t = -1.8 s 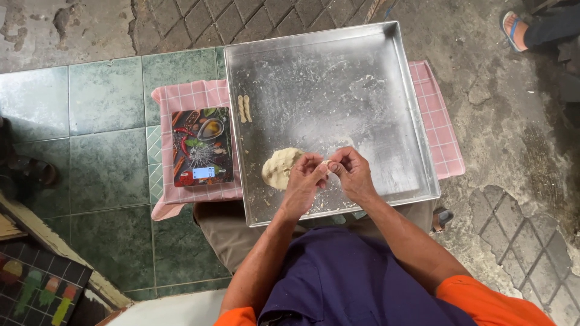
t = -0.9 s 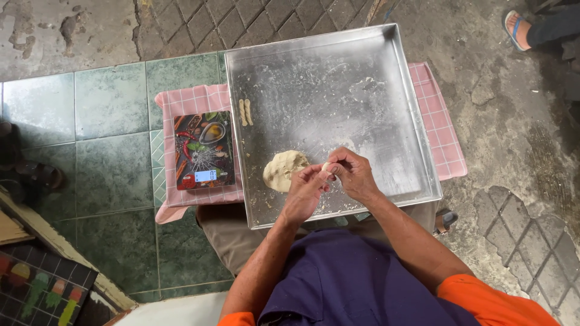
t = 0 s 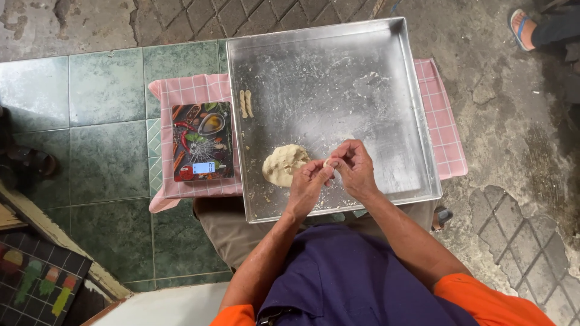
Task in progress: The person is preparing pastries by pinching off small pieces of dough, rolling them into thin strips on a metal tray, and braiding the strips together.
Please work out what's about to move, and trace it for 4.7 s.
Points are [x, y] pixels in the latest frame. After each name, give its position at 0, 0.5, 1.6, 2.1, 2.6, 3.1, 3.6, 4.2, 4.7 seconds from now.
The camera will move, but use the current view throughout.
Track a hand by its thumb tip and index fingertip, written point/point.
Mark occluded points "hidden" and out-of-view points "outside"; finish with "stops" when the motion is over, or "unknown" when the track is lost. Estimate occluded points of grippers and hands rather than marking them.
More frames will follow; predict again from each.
left hand: [331, 166]/[334, 165] [325, 159]/[326, 159] [325, 160]/[327, 160] [326, 158]/[330, 162] [328, 158]/[331, 160] [324, 156]/[329, 159] [323, 159]/[330, 171] [328, 159]/[323, 150] [328, 163]/[334, 167]
right hand: [334, 158]/[339, 150] [333, 159]/[331, 156] [331, 155]/[329, 163] [333, 160]/[334, 164] [335, 153]/[334, 152] [327, 165]/[333, 144] [329, 165]/[328, 155] [329, 158]/[327, 156] [330, 162]/[332, 156]

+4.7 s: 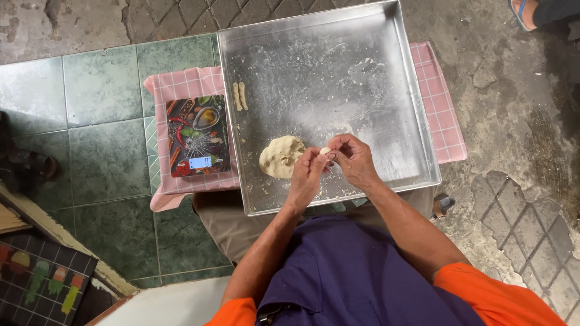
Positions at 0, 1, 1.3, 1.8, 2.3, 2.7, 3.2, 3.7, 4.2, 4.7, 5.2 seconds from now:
small piece of pale dough: [325, 151] [324, 153] [345, 135] [346, 133] [346, 131] [347, 129] [346, 130] [346, 131] [346, 132] hidden hidden
left hand: [324, 153]/[330, 157] [326, 158]/[322, 149] [308, 157]/[303, 144] [307, 164]/[299, 143] stops
right hand: [326, 152]/[328, 146] [325, 148]/[324, 149] [351, 144]/[347, 138] [325, 101]/[335, 77] [321, 157]/[327, 128] [324, 100]/[329, 73] [318, 151]/[327, 124] [314, 127]/[319, 96] [322, 100]/[329, 73] [322, 122]/[335, 93] [318, 157]/[323, 127]

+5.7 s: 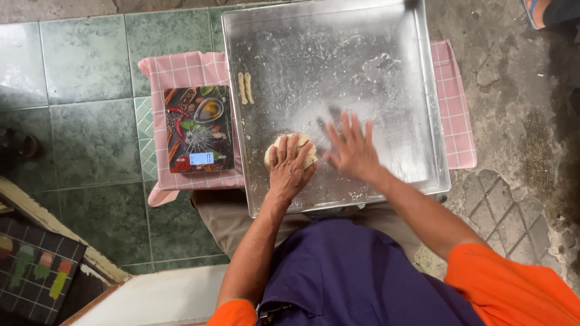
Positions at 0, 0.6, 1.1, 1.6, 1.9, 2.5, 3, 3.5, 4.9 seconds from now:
small piece of pale dough: hidden hidden hidden [356, 144] [356, 138] [355, 127] [355, 118] hidden hidden
right hand: [321, 154]/[325, 122] [324, 152]/[327, 118] [325, 121]/[331, 87] [328, 111]/[339, 79] [328, 145]/[334, 113] [333, 134]/[341, 101] [336, 91]/[343, 62] [334, 118]/[344, 88] [324, 149]/[332, 116]

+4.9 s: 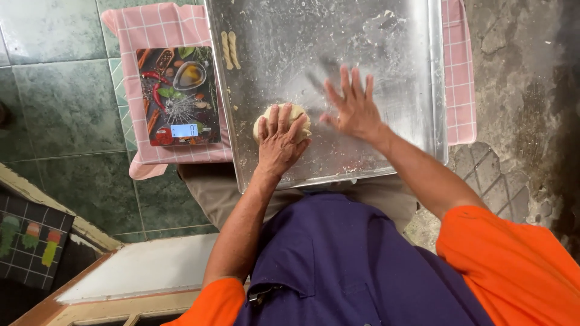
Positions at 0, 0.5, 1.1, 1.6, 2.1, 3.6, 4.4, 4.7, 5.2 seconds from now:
right hand: [318, 119]/[329, 81] [320, 134]/[317, 92] [338, 106]/[343, 67] [345, 76]/[349, 35] [313, 128]/[309, 91] [336, 101]/[349, 64] [328, 78]/[331, 39] [309, 128]/[305, 93] [339, 90]/[341, 51]

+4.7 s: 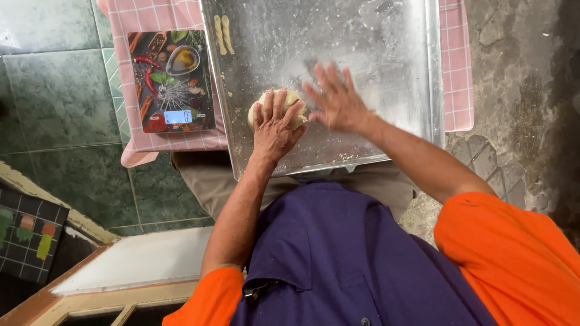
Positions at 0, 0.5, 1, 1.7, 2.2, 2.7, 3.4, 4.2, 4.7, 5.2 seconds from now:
small piece of pale dough: [357, 98] [357, 90] [362, 89] [358, 91] [362, 103] [353, 92] [357, 82] [356, 77] [356, 74] [352, 97]
left hand: [304, 129]/[299, 105] [304, 129]/[300, 105] [304, 129]/[299, 104] [304, 129]/[299, 104] [304, 131]/[299, 104] [303, 131]/[299, 106] [303, 130]/[299, 104] [303, 124]/[297, 97] [282, 112]/[273, 88] [261, 138]/[251, 113]
right hand: [305, 116]/[302, 80] [337, 77]/[338, 37] [345, 66]/[350, 24] [341, 74]/[350, 34] [313, 113]/[314, 76] [327, 45]/[331, 4] [334, 68]/[339, 28] [340, 55]/[349, 15] [368, 15]/outside [335, 101]/[348, 65]

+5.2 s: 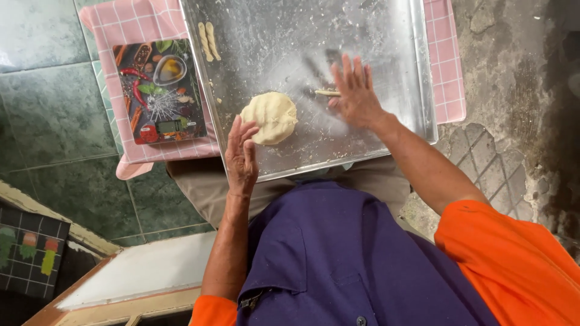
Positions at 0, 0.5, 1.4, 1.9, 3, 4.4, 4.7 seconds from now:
small piece of pale dough: [341, 94] hidden hidden [340, 55] [344, 59] stops
left hand: [249, 142]/[237, 117] [245, 150]/[243, 121] [245, 141]/[255, 119] [207, 169]/[219, 139] [299, 172]/[309, 168] [300, 176]/[305, 172] [301, 178]/[306, 172]
right hand: [323, 99]/[334, 62] [305, 70]/[312, 29] [310, 62]/[309, 29] outside [423, 49]/[434, 26] [459, 89]/[456, 91] [456, 88]/[453, 93]

